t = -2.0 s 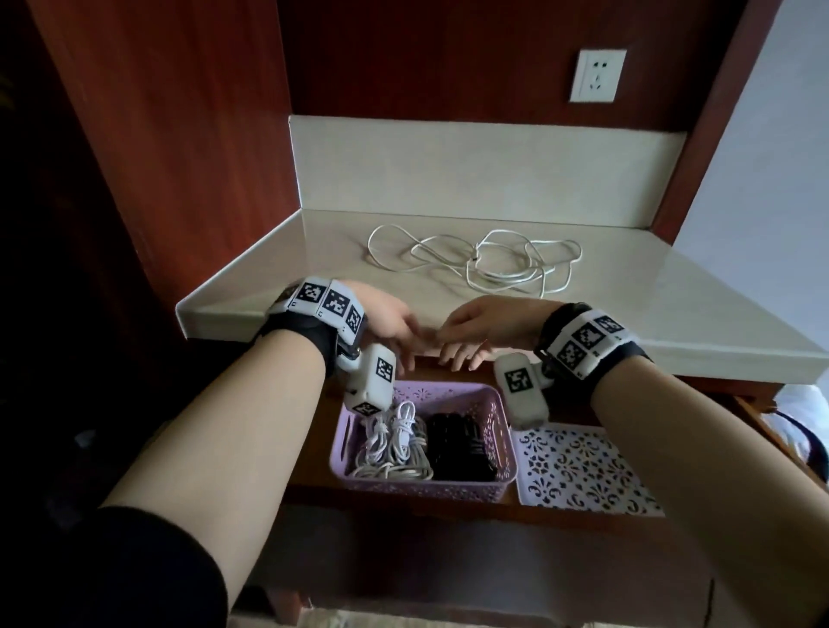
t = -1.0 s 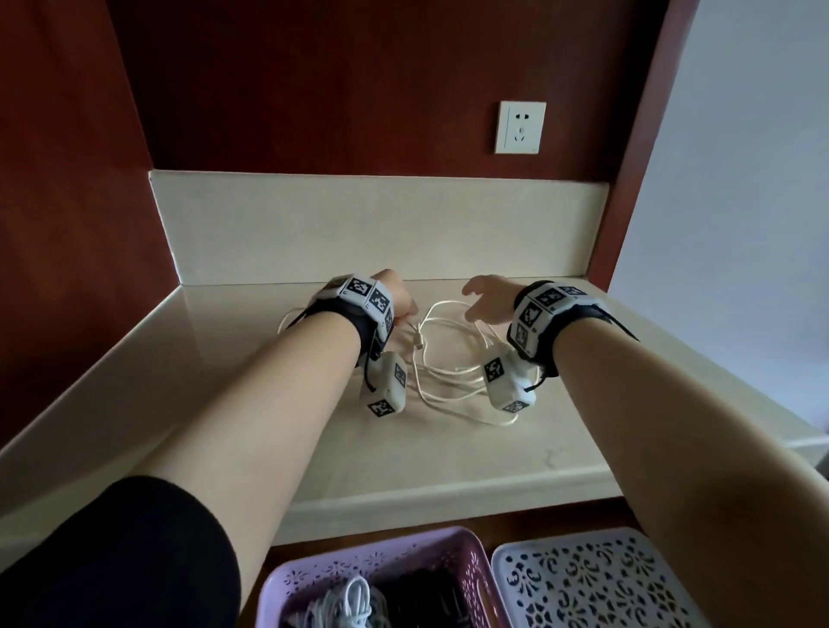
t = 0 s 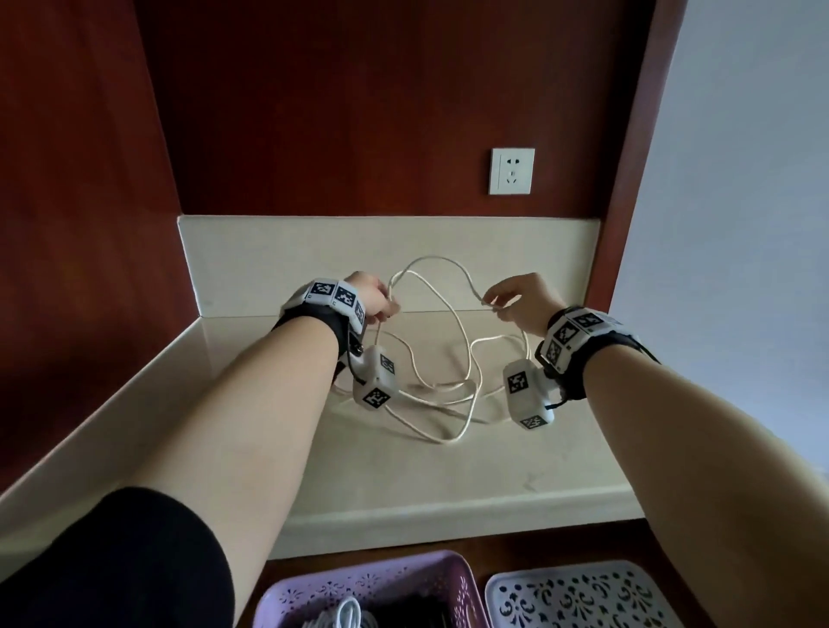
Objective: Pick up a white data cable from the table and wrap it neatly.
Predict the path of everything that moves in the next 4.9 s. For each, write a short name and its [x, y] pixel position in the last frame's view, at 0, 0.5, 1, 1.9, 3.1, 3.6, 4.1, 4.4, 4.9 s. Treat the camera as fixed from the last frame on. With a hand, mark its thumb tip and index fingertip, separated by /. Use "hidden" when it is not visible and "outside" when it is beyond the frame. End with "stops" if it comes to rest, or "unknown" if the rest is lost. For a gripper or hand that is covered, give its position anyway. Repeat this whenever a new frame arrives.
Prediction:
white data cable: [440, 363] [417, 351] [399, 343] [361, 361] [383, 405] [386, 447] [400, 422] [352, 424] [387, 444]
left hand: [395, 309]/[391, 308] [377, 201]/[380, 206] [283, 143]/[290, 144] [264, 324]/[271, 337] [323, 347]/[330, 380] [370, 382]/[407, 410] [191, 331]/[251, 299] [160, 334]/[206, 328] [357, 374]/[369, 412]
right hand: [506, 314]/[483, 307] [438, 253]/[442, 241] [477, 282]/[478, 289] [410, 319]/[398, 317] [427, 410]/[403, 344] [422, 337]/[421, 344] [331, 427]/[304, 422] [359, 425]/[365, 442] [395, 339]/[403, 339]

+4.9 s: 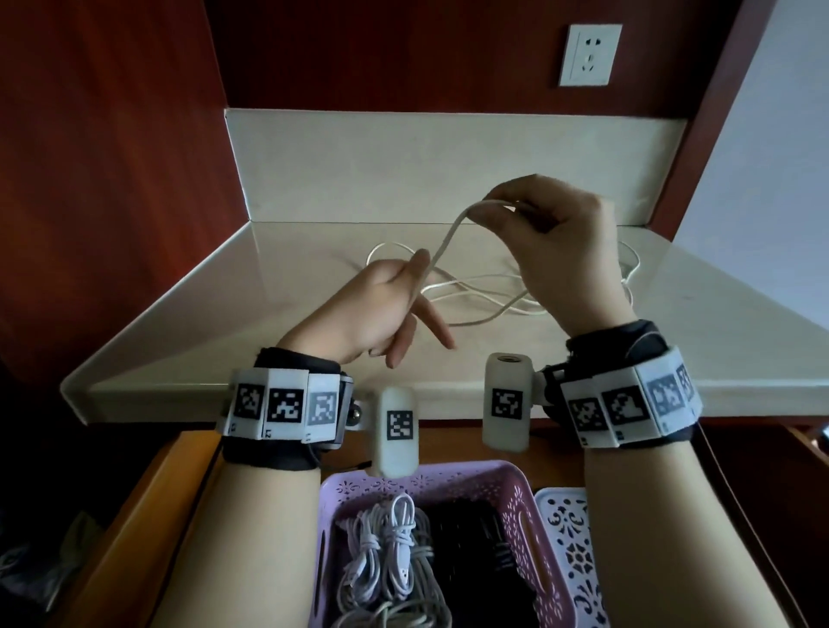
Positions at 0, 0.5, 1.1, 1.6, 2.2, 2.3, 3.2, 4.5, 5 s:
white data cable: [479, 278] [495, 291] [470, 275] [495, 284] [469, 251] [460, 252] [444, 268] [506, 251] [520, 43]
left hand: [427, 243]/[433, 291] [433, 206]/[498, 252] [269, 178]/[289, 145] [440, 230]/[448, 300] [356, 197]/[374, 241] [322, 197]/[348, 232] [286, 191]/[336, 162] [418, 201]/[397, 222] outside/[366, 9]
right hand: [475, 198]/[481, 202] [467, 216]/[480, 258] [427, 342]/[388, 325] [453, 228]/[479, 241] [460, 267]/[457, 259] [454, 297]/[453, 286] [425, 303]/[427, 302] [567, 268]/[565, 272] outside

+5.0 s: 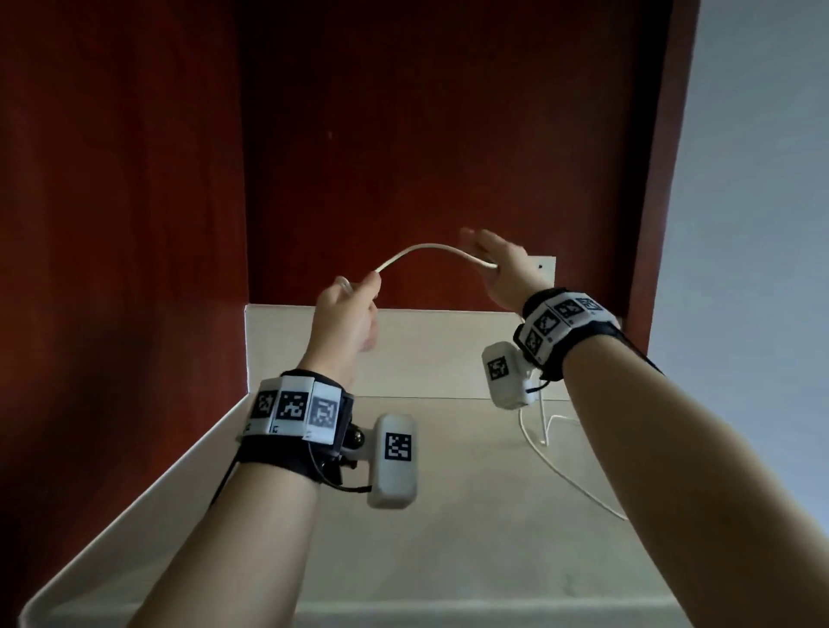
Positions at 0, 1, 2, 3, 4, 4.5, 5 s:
white data cable: [473, 304] [441, 462] [422, 471] [425, 479] [450, 477] [407, 481] [432, 484]
left hand: [373, 274]/[365, 290] [398, 470]/[385, 503] [302, 410]/[305, 371] [368, 440]/[379, 415] [341, 415]/[402, 418] [278, 404]/[285, 371] [411, 455]/[399, 444]
right hand: [477, 262]/[461, 238] [430, 424]/[434, 404] [375, 525]/[382, 541] [433, 484]/[431, 498] [392, 496]/[365, 459] [434, 496]/[437, 512] [440, 488]/[427, 486]

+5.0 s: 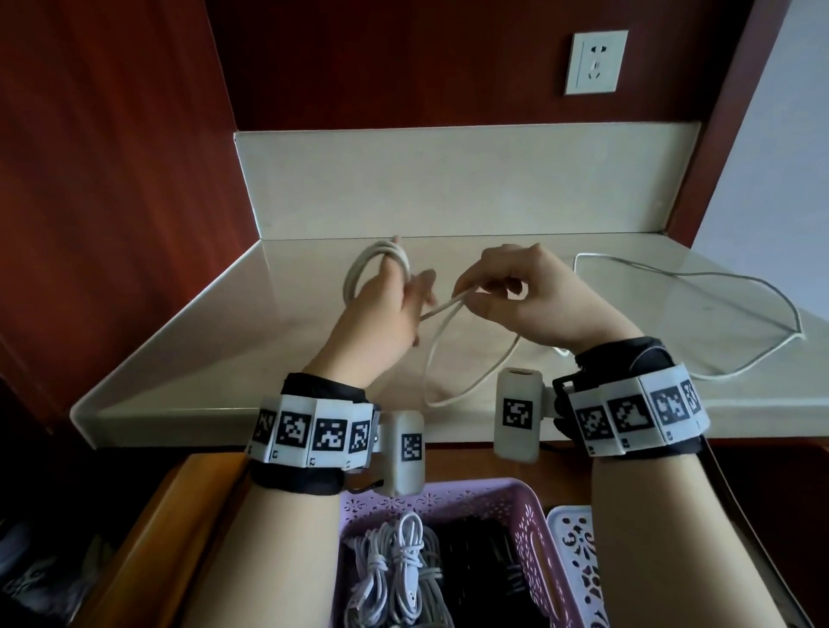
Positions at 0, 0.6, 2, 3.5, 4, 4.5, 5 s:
white data cable: [460, 298] [476, 302] [423, 234] [474, 195] [483, 197] [511, 40] [493, 212]
left hand: [434, 268]/[421, 262] [443, 269]/[402, 300] [398, 127]/[393, 169] [446, 150]/[434, 179] [355, 119]/[355, 140] [393, 116]/[402, 132] [431, 147]/[431, 150]
right hand: [469, 300]/[453, 298] [492, 295]/[450, 259] [414, 213]/[420, 229] [471, 194]/[490, 186] [654, 221]/[675, 213] [508, 78]/[486, 82] [499, 203]/[511, 214]

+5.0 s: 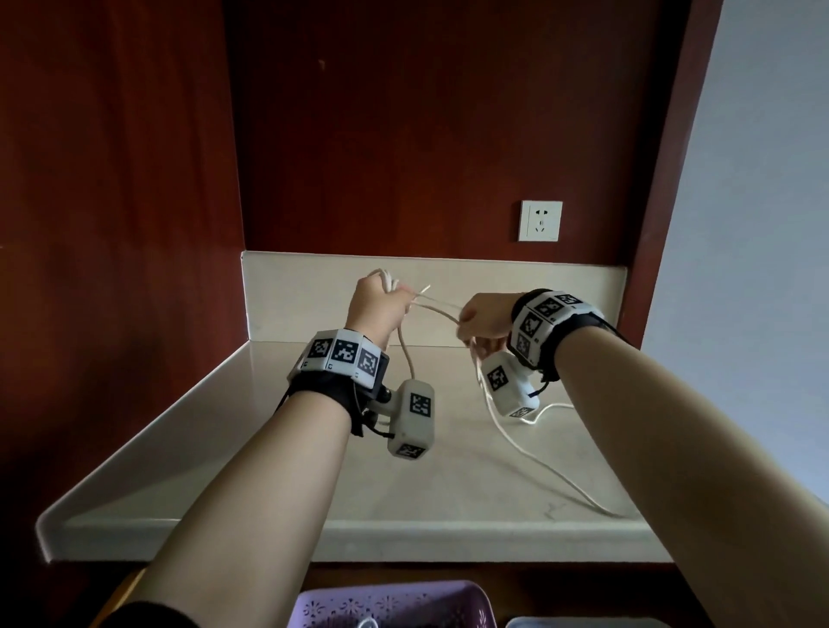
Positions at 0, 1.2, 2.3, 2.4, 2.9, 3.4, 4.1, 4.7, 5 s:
white data cable: [453, 343] [411, 322] [441, 437] [442, 425] [419, 406] [463, 399] [396, 383] [324, 391] [341, 380]
left hand: [403, 291]/[404, 294] [349, 312]/[355, 313] [389, 377]/[385, 397] [396, 382]/[392, 403] [415, 374]/[397, 396] [455, 425]/[429, 465] [355, 324]/[361, 364] [287, 320]/[292, 300] [354, 355]/[345, 364]
right hand: [459, 335]/[468, 345] [473, 332]/[482, 333] [428, 408]/[418, 409] [419, 413]/[408, 401] [414, 426]/[398, 422] [473, 349]/[468, 342] [410, 368]/[414, 373] [412, 446]/[384, 459] [412, 387]/[417, 392]

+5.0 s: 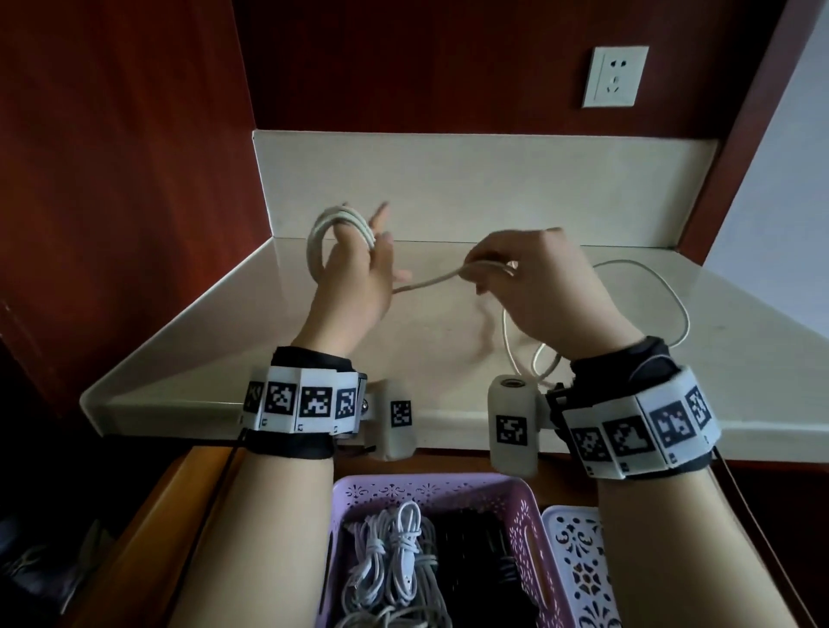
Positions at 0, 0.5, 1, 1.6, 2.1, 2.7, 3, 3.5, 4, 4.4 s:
white data cable: [376, 259] [488, 277] [471, 283] [436, 256] [348, 271] [368, 263] [417, 269] [451, 279] [353, 264] [331, 256]
left hand: [390, 230]/[379, 243] [478, 259]/[482, 323] [477, 281]/[449, 324] [389, 203]/[398, 255] [262, 207]/[281, 229] [378, 249]/[393, 287] [421, 272]/[425, 304] [456, 254]/[446, 306] [296, 192]/[311, 225] [356, 235]/[373, 266]
right hand: [461, 266]/[466, 273] [495, 223]/[525, 238] [491, 222]/[521, 249] [478, 257]/[465, 244] [423, 348]/[420, 363] [457, 251]/[466, 257] [481, 231]/[502, 239] [479, 234]/[486, 265] [445, 329]/[429, 326] [465, 287]/[462, 295]

